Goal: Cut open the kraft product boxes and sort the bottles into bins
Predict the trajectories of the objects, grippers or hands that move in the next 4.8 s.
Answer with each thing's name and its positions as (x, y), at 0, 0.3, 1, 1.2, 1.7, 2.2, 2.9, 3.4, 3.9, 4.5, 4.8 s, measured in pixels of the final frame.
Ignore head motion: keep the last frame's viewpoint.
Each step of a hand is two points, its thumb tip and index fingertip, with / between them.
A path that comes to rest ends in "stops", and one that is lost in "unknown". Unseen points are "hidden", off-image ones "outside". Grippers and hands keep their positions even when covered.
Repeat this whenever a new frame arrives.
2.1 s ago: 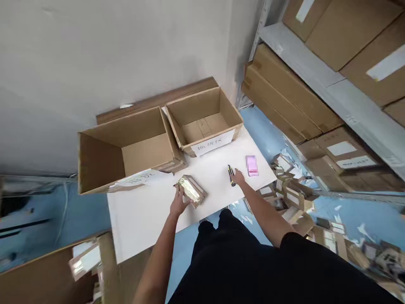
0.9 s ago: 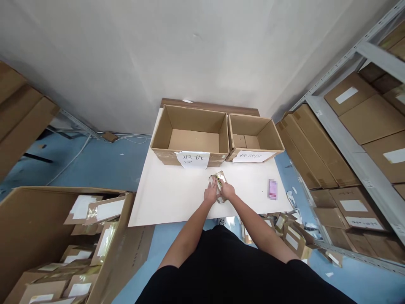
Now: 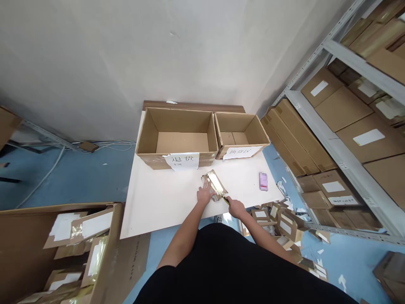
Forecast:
black and yellow utility knife: (226, 199) (235, 194) (236, 178) (236, 183) (232, 186) (234, 189) (233, 189) (234, 192) (239, 196) (231, 180) (233, 181)
left hand: (215, 192)/(211, 181) (219, 189)/(212, 180) (215, 192)/(215, 185) (214, 191)/(215, 183) (217, 191)/(214, 183) (215, 192)/(214, 184) (218, 191)/(215, 184) (219, 191)/(217, 185) (217, 190)/(216, 181) (212, 197)/(211, 190) (213, 198)/(219, 189)
right hand: (231, 208)/(226, 199) (234, 199)/(237, 191) (236, 182)/(238, 174) (238, 187)/(236, 180) (235, 194)/(231, 185) (236, 197)/(232, 188) (233, 198)/(232, 189) (237, 202)/(233, 191) (241, 201)/(241, 195) (229, 179)/(228, 181) unknown

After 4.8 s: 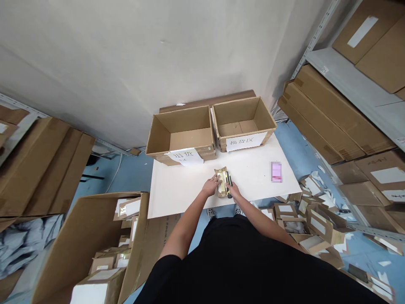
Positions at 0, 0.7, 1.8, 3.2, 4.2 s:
small taped kraft box: (222, 182) (218, 177) (216, 178) (209, 176) (205, 177)
black and yellow utility knife: (232, 173) (238, 176) (231, 176) (217, 180) (208, 175)
left hand: (215, 190)/(222, 181) (221, 183)/(219, 176) (220, 184)/(220, 177) (207, 189)/(201, 179) (209, 188)/(206, 181)

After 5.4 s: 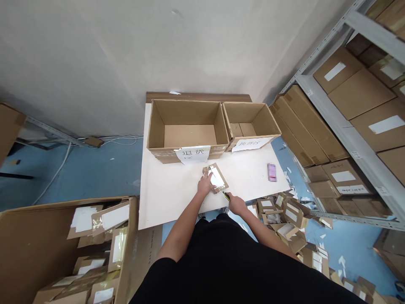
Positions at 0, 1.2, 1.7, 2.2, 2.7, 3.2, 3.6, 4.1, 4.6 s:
black and yellow utility knife: (227, 196) (226, 175) (230, 179) (229, 181) (230, 182) (225, 169) (228, 178) stops
left hand: (215, 187)/(212, 174) (213, 184)/(212, 176) (213, 184)/(214, 175) (213, 184)/(214, 176) (208, 178)/(210, 171) (206, 184)/(207, 177) (207, 187)/(209, 178) (216, 187)/(215, 178) (216, 187)/(216, 179)
right hand: (230, 202)/(227, 192) (229, 181)/(226, 174) (232, 184)/(229, 177) (231, 188)/(228, 181) (225, 184)/(232, 178) (217, 173)/(225, 167) (220, 183)/(228, 177) (231, 177)/(233, 171) (231, 182)/(228, 176)

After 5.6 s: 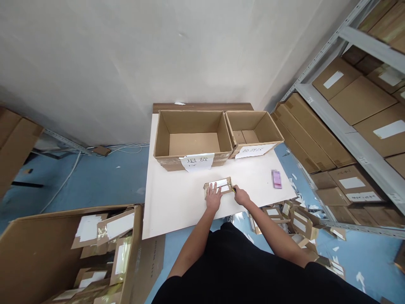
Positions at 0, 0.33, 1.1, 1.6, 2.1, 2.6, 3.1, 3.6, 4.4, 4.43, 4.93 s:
small taped kraft box: (218, 187) (218, 187) (220, 185) (226, 187) (227, 187) (232, 187) stops
black and yellow utility knife: (234, 188) (231, 190) (249, 189) (255, 180) stops
left hand: (221, 195)/(221, 187) (221, 195)/(221, 187) (217, 186)/(212, 180) (225, 189)/(218, 183) (226, 191)/(218, 186) (236, 196)/(233, 184) (234, 200)/(234, 191) (234, 196)/(235, 191) (243, 199)/(241, 198) (243, 198)/(241, 197) (228, 185)/(227, 182)
right hand: (235, 194)/(233, 187) (233, 194)/(231, 184) (251, 188)/(251, 186) (237, 196)/(229, 187) (235, 196)/(229, 186) (238, 192)/(237, 186) (238, 187)/(237, 184) (238, 184)/(239, 185) (242, 182)/(240, 180) (242, 182)/(240, 179) (241, 190)/(240, 184)

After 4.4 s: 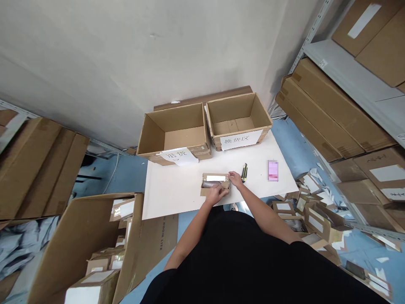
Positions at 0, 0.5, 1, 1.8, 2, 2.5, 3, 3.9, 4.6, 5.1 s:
small taped kraft box: (215, 184) (217, 182) (217, 181) (223, 179) (224, 178) (225, 177) (224, 175) (192, 181) (179, 182) (179, 182)
clear bubble wrap: hidden (217, 183) (217, 183) (222, 180) (222, 180) (224, 181) (222, 179) (219, 176) (221, 173) (228, 176)
left hand: (224, 191)/(223, 190) (210, 178)/(211, 175) (205, 180)/(206, 182) (217, 187)/(218, 180) (217, 187)/(217, 177) (217, 187)/(219, 182) (215, 185)/(215, 177) (184, 191)/(181, 184) (196, 185)/(195, 177) (214, 187)/(213, 185)
right hand: (227, 175)/(227, 172) (226, 183)/(228, 177) (229, 177)/(230, 169) (226, 171)/(224, 163) (225, 169)/(224, 160) (220, 181)/(219, 174) (221, 180)/(220, 177) (225, 179)/(222, 168) (232, 181)/(231, 172) (235, 189)/(232, 177)

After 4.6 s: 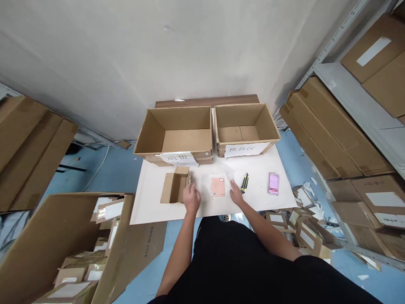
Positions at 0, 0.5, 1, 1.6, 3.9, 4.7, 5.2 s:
flat pink product packet: (218, 187) (218, 187) (218, 186) (217, 188) (222, 188) (220, 178) (225, 164)
clear bubble wrap: (221, 182) (229, 185) stops
left hand: (195, 192)/(194, 184) (212, 195)/(211, 193) unknown
right hand: (232, 190)/(231, 180) (235, 199)/(232, 186) (227, 202)/(221, 191) (238, 155)/(238, 138) (224, 197)/(221, 188) (223, 182)/(224, 178) (232, 167)/(229, 158)

